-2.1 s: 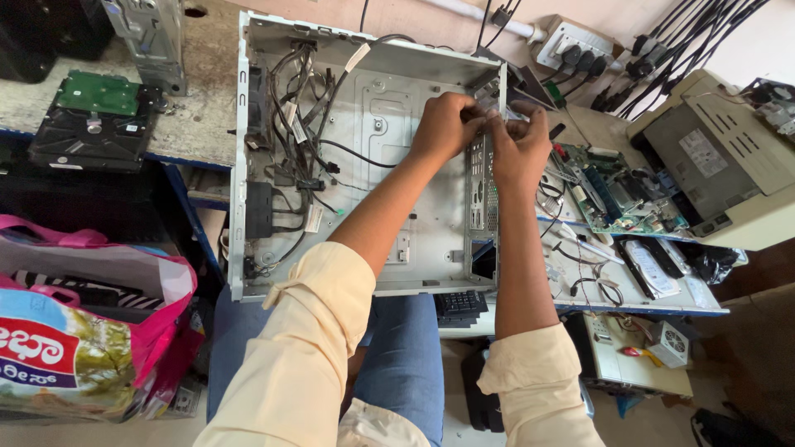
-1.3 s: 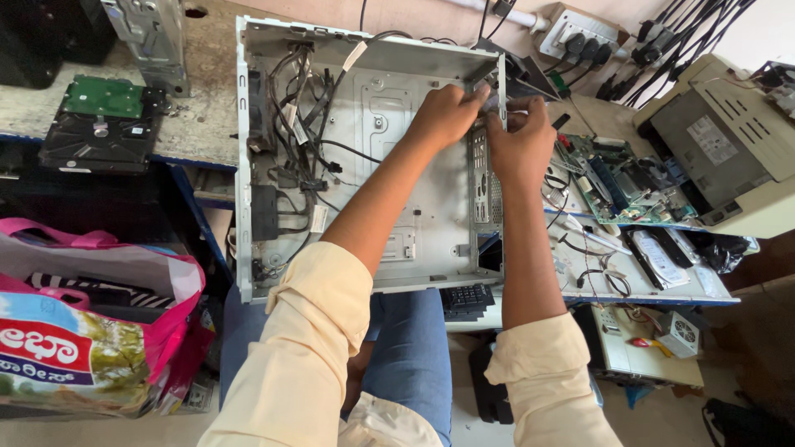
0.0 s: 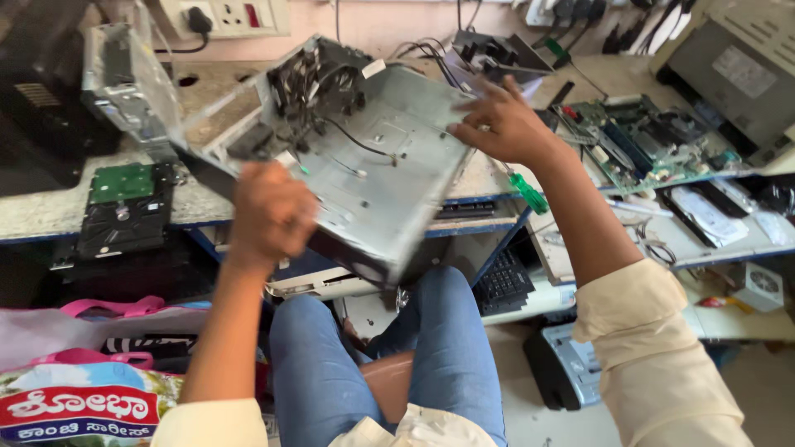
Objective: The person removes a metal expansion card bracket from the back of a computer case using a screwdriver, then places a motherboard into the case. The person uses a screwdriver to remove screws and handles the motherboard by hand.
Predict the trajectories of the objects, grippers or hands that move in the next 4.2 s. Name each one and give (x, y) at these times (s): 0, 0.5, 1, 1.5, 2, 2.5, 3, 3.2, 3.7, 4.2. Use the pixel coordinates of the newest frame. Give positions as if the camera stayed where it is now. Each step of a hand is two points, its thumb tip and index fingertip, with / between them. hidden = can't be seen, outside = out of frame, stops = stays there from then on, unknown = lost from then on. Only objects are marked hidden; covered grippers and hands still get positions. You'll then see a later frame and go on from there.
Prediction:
open grey metal computer case: (342, 155) (340, 130) (337, 132) (336, 136) stops
left hand: (320, 206)/(303, 216) (240, 105)/(240, 127) (383, 199)/(380, 162) stops
right hand: (453, 135)/(462, 141) (433, 175)/(429, 152) (418, 193)/(407, 168) (416, 187)/(407, 160) (418, 189)/(412, 159) (415, 191)/(414, 166) stops

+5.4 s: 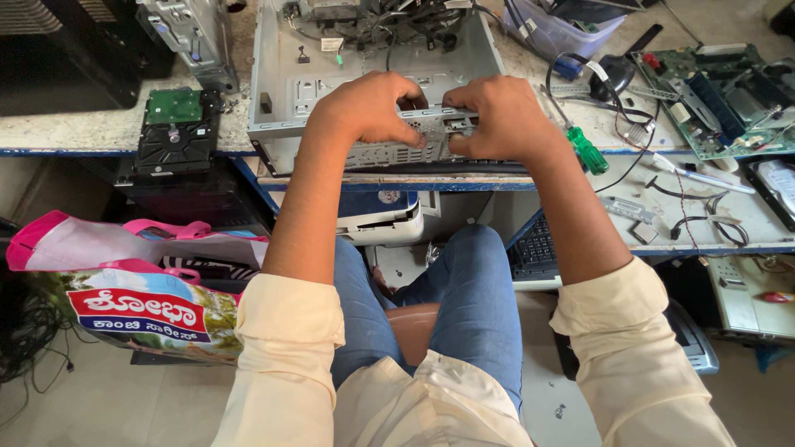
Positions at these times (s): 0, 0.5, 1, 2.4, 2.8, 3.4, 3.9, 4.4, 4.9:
perforated metal slot bracket: (573, 92) (573, 92) (573, 92) hidden (680, 101) (705, 65) (510, 67) (444, 85) (462, 75)
left hand: (417, 148)/(417, 109) (417, 148)/(416, 111) (416, 148)/(416, 111) (422, 149)/(421, 107) (426, 151)/(424, 111) (421, 151)/(421, 109) (425, 145)/(422, 107) (435, 97)/(427, 88) (452, 95)/(449, 84)
right hand: (457, 144)/(452, 112) (453, 145)/(457, 119) (455, 146)/(462, 122) (509, 110)/(522, 62) (689, 115)/(695, 102) (692, 61)/(703, 51) (490, 74)/(494, 60) (456, 84)/(455, 60) (470, 65)/(468, 60)

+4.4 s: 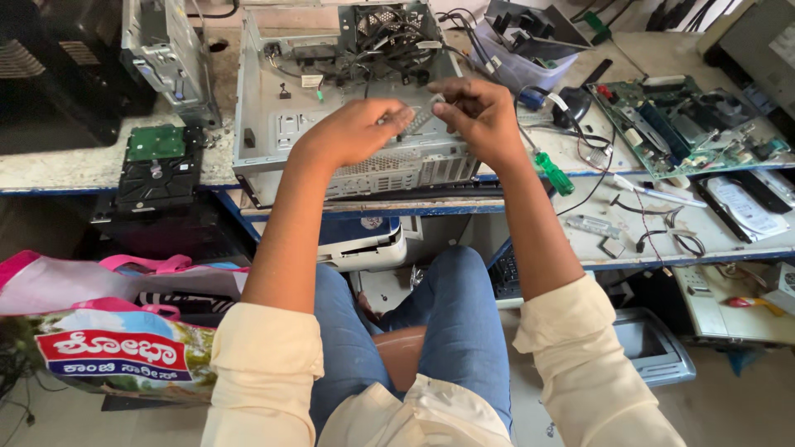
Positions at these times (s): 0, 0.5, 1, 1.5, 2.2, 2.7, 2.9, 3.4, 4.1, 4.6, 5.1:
perforated metal slot bracket: (422, 115) (438, 105) (428, 99) (432, 103) (411, 104) (411, 109) stops
left hand: (415, 126)/(407, 118) (430, 124)/(427, 114) (422, 106)/(424, 101) (421, 120)/(419, 106) (429, 98)/(411, 117) (434, 107)/(416, 119) stops
right hand: (433, 114)/(431, 92) (445, 96)/(443, 92) (452, 98)/(447, 82) (442, 111)/(441, 87) (443, 164)/(435, 134) (449, 163)/(438, 133) (445, 162)/(440, 134) (443, 163)/(439, 131) (445, 163)/(437, 131) (445, 167)/(435, 130) (447, 167)/(443, 123)

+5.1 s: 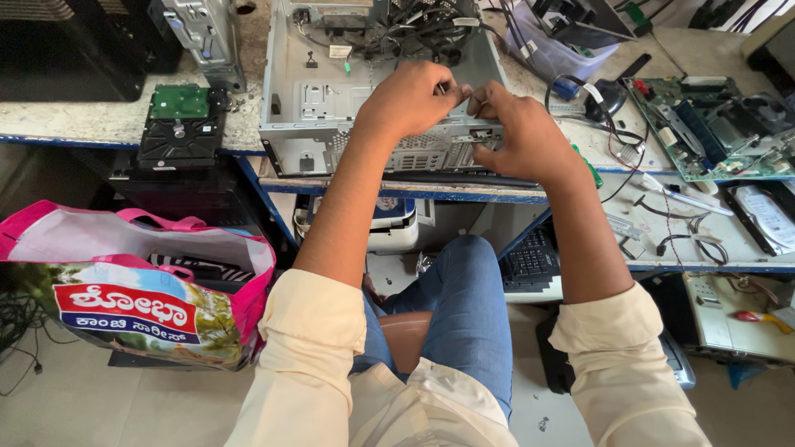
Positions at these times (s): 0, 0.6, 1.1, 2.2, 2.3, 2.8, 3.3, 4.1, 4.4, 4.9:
perforated metal slot bracket: (446, 89) (447, 90) (446, 89) (460, 107) (459, 108) (459, 112) (470, 111) (458, 100) (450, 97) (449, 93)
left hand: (465, 91)/(449, 98) (469, 93)/(450, 99) (461, 94)/(448, 98) (464, 122)/(476, 105) (465, 123)/(475, 109) (460, 129)/(478, 109) (469, 127)/(480, 108) (463, 112)/(467, 102) stops
right hand: (475, 152)/(477, 105) (475, 149)/(484, 107) (475, 154)/(480, 107) (528, 112)/(536, 82) (522, 116)/(531, 87) (518, 112)/(527, 90) (662, 124)/(667, 112) (596, 129)/(586, 111) (601, 101)/(610, 95) (534, 101)/(537, 78)

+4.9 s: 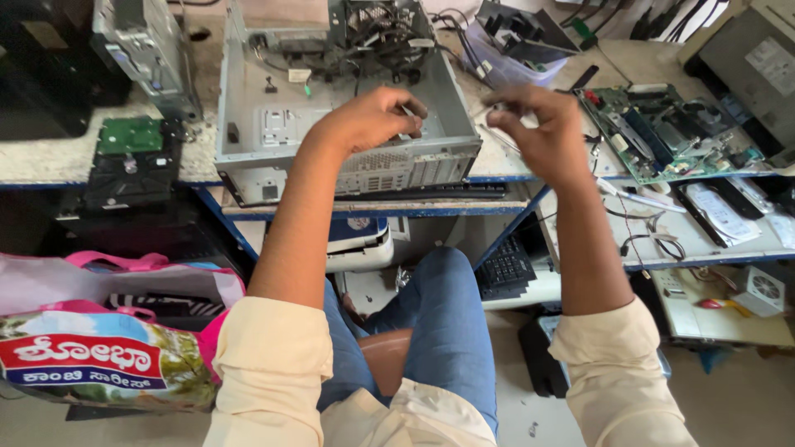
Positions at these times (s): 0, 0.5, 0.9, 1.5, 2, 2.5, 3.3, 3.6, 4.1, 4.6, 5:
perforated metal slot bracket: (407, 114) (411, 116) (409, 113) (408, 113) (409, 114) (409, 114) (407, 113) (401, 115) (398, 102) stops
left hand: (420, 128)/(423, 117) (421, 126)/(424, 118) (418, 124)/(424, 116) (418, 124)/(422, 116) (417, 125)/(423, 117) (418, 125)/(423, 116) (416, 125)/(421, 117) (405, 121)/(414, 118) (409, 107)/(408, 110) (400, 100)/(397, 101) (400, 107)/(399, 106)
right hand: (488, 121)/(489, 99) (450, 165)/(449, 130) (450, 166)/(439, 136) (448, 165)/(444, 130) (454, 173)/(445, 134) (458, 137)/(443, 136) (454, 180)/(437, 139) (445, 122)/(446, 109) (433, 125)/(433, 135) (429, 131)/(427, 136) (426, 130)/(420, 132)

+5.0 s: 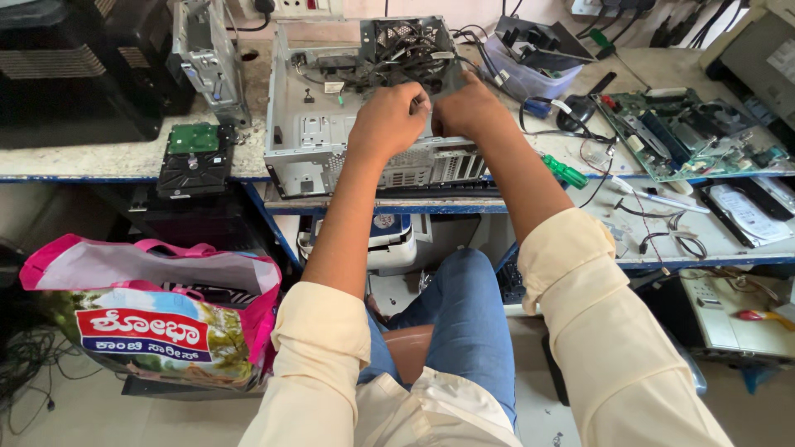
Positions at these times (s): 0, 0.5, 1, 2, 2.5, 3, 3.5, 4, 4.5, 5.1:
perforated metal slot bracket: (419, 106) (417, 106) (417, 104) (417, 104) (431, 116) (429, 117) stops
left hand: (425, 108)/(423, 107) (423, 108)/(422, 108) (424, 107)/(422, 107) (418, 123)/(416, 94) (431, 129)/(428, 126) (437, 125)/(434, 124) (439, 117)/(430, 119) stops
right hand: (449, 132)/(444, 135) (447, 128)/(446, 128) (447, 130)/(448, 127) (423, 104)/(431, 101) (436, 101)/(436, 81) (479, 121)/(456, 108) (467, 171)/(463, 139) (468, 163)/(451, 130) stops

